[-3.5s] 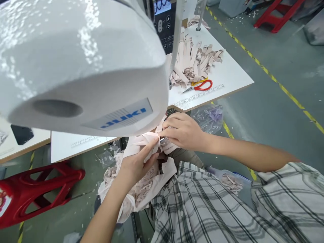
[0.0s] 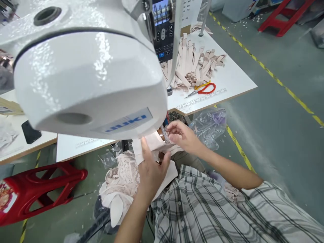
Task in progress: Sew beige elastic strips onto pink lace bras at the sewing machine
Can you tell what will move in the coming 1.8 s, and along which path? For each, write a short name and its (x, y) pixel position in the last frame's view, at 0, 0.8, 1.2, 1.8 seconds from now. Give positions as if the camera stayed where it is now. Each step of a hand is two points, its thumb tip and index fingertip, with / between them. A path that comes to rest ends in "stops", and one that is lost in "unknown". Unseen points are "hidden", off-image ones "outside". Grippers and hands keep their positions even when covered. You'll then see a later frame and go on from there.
pink lace bra: (154, 147) (165, 160) (162, 162) (149, 175)
left hand: (170, 153)/(144, 138) (169, 159)/(167, 172) (163, 158)/(166, 164) (131, 161)/(129, 172)
right hand: (166, 139)/(167, 131) (171, 160)/(180, 166) (169, 159)/(167, 152) (191, 112)/(181, 115)

